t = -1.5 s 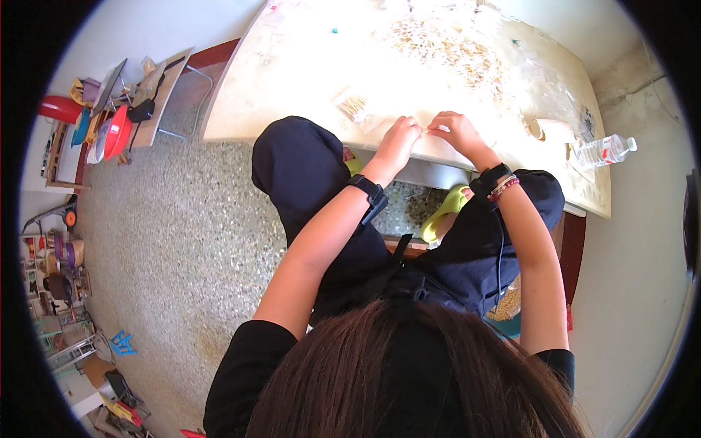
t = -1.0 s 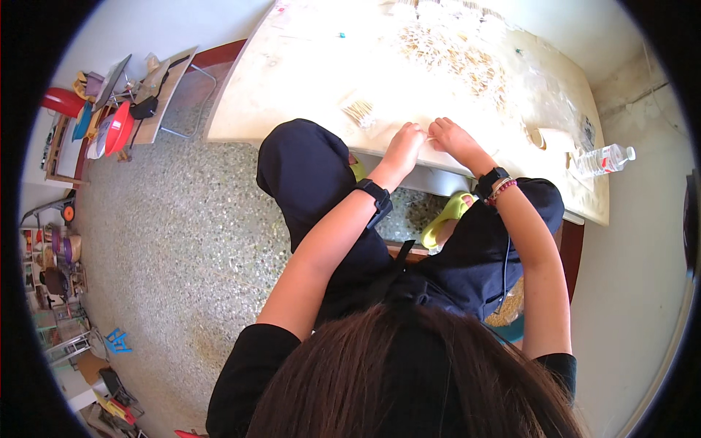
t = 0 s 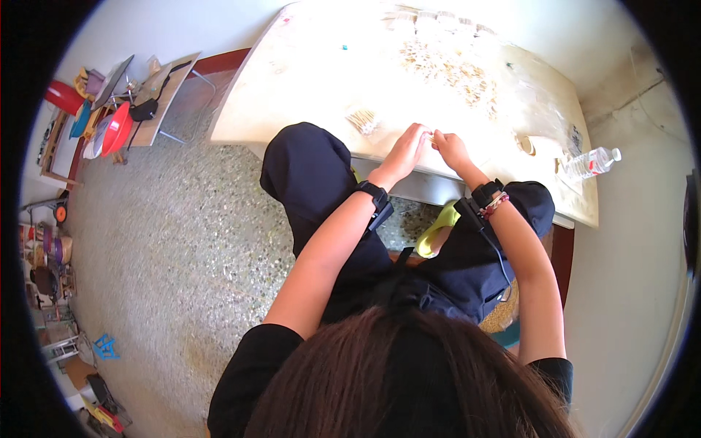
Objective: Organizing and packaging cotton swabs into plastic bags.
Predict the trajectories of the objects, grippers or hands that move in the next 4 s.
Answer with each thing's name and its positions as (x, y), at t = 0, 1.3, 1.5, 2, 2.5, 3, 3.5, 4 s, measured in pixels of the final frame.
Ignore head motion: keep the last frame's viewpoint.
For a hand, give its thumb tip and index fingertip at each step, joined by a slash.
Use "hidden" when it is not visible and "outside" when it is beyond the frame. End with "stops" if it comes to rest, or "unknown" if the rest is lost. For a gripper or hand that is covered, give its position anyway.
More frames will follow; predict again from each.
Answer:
small bundle of cotton swabs: (430, 137) (437, 94) (438, 82) (436, 99) (444, 128) (444, 149) (435, 151) (434, 146)
clear plastic bag of cotton swabs: (363, 120) (363, 120) (363, 120) (364, 112) (419, 135) (425, 120) (427, 130) (434, 134)
left hand: (427, 138)/(430, 135) (419, 80)/(426, 89) (420, 68)/(419, 78) (373, 143)/(364, 134) (427, 133)/(419, 140) (444, 137)/(441, 141) (422, 149)/(424, 143) (434, 150)/(432, 141)
right hand: (434, 128)/(435, 150) (431, 81)/(463, 105) (433, 72)/(459, 93) (443, 89)/(449, 110) (450, 117)/(460, 138) (447, 140)/(455, 155) (441, 142)/(447, 157) (447, 134)/(446, 138)

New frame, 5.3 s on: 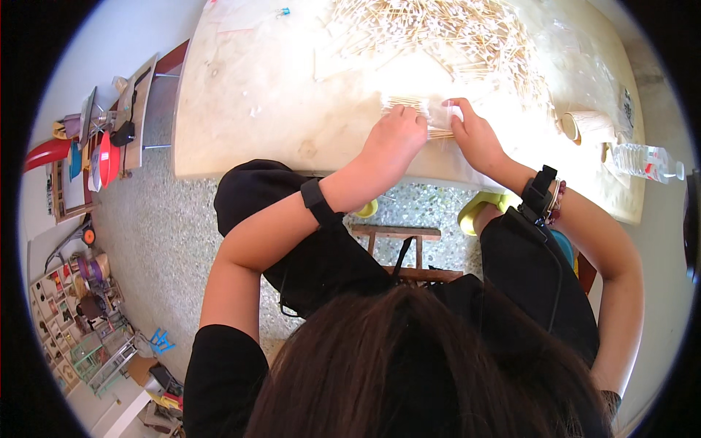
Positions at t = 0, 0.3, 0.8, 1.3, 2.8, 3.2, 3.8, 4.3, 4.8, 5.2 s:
small bundle of cotton swabs: (439, 134) (429, 133) (431, 135) (425, 133) (424, 138) (425, 138) (420, 138) (420, 138) (417, 139) (413, 139)
clear plastic bag of cotton swabs: (418, 113) (427, 117) (431, 117) (426, 118) (427, 127) (428, 128) (425, 131) (426, 129) (424, 131) (420, 131)
left hand: (409, 139)/(414, 131) (418, 143)/(414, 128) (429, 141)/(424, 129) (408, 137)/(408, 124) (415, 146)/(410, 130) stops
right hand: (453, 118)/(450, 106) (453, 116)/(448, 103) (446, 117)/(440, 101) (446, 118)/(439, 100) (444, 130)/(451, 150) (440, 128)/(447, 158) (435, 137)/(445, 148) (433, 140)/(441, 143) (432, 140)/(436, 154) (427, 136)/(430, 150)

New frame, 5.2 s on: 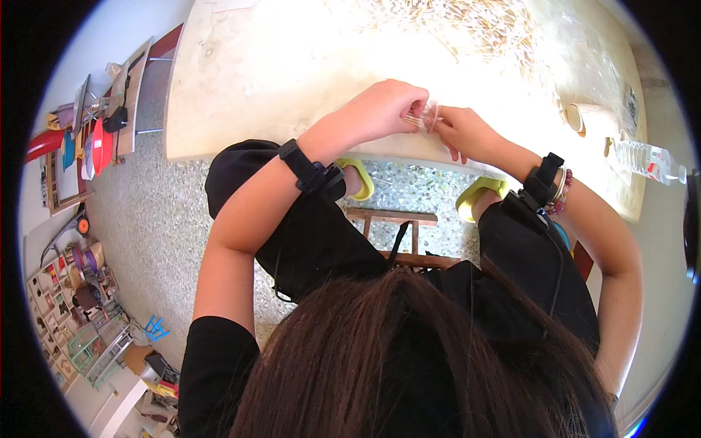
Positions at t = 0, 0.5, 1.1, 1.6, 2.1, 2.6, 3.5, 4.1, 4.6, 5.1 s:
clear plastic bag of cotton swabs: (423, 114) (416, 114) (416, 111) (406, 103) (417, 106) (394, 96) (321, 69) (335, 73) stops
left hand: (413, 128)/(411, 111) (404, 119)/(412, 103) (404, 115)/(413, 98) (425, 120)/(415, 105) (423, 124)/(411, 112) (433, 119)/(440, 94) (362, 83)/(369, 48) (414, 80)/(416, 38) (437, 113)/(443, 81) (444, 129)/(454, 105)
right hand: (430, 119)/(432, 133) (428, 125)/(428, 142) (426, 122)/(425, 135) (447, 302)/(423, 294) unknown

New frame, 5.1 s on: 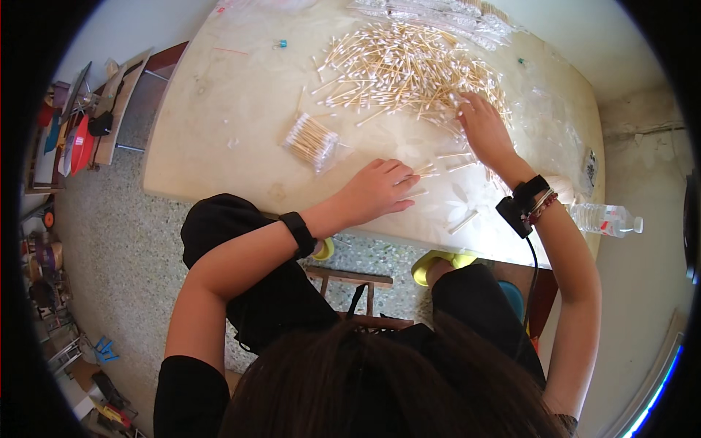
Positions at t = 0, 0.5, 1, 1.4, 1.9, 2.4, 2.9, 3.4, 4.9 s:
left hand: (405, 203)/(416, 182) (401, 195)/(417, 188) (401, 184)/(413, 169) (408, 202)/(414, 162) (408, 188)/(410, 149) (405, 182)/(409, 149) (408, 195)/(418, 157) (406, 194)/(419, 162) unknown
right hand: (461, 115)/(461, 108) (452, 112)/(452, 108) (424, 176)/(422, 165) (432, 193)/(423, 164) (418, 190)/(424, 149) (413, 194)/(422, 149) (436, 193)/(449, 152) (429, 196)/(447, 150) (433, 213)/(450, 167)

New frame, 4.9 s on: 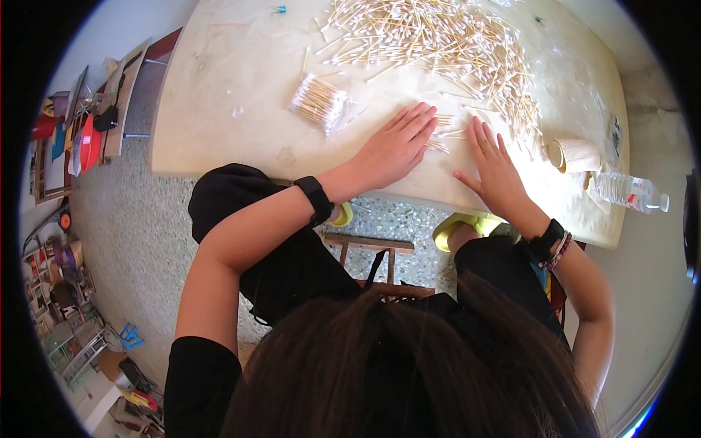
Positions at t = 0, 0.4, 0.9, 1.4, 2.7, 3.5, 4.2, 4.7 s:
row of cotton swabs: hidden (439, 133) (438, 130) (433, 129) (426, 130) (422, 131) stops
right hand: (455, 174)/(472, 125) (426, 180)/(448, 130) (433, 171)/(449, 123) (431, 173)/(444, 126) (446, 155)/(464, 108) (429, 165)/(450, 112) (421, 170)/(455, 117) (418, 185)/(448, 128)

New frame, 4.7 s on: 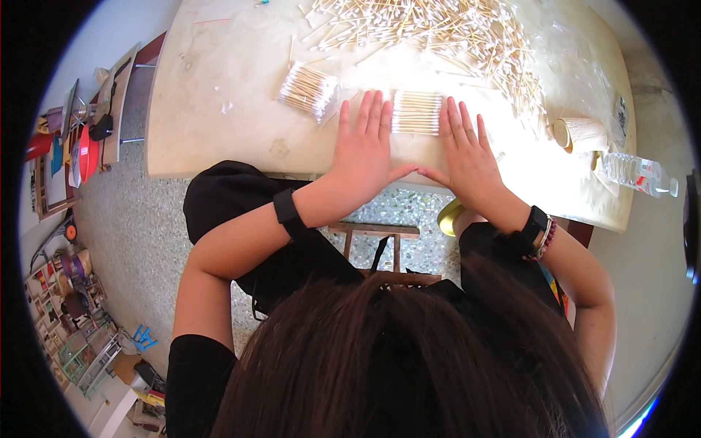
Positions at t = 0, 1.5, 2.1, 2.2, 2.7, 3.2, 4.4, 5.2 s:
row of cotton swabs: (416, 113) (418, 115) (418, 118) (417, 118) (418, 126) stops
right hand: (418, 170)/(447, 109) (427, 155)/(431, 101) (427, 158)/(431, 107) (431, 157)/(430, 106) (434, 161)/(445, 107) unknown

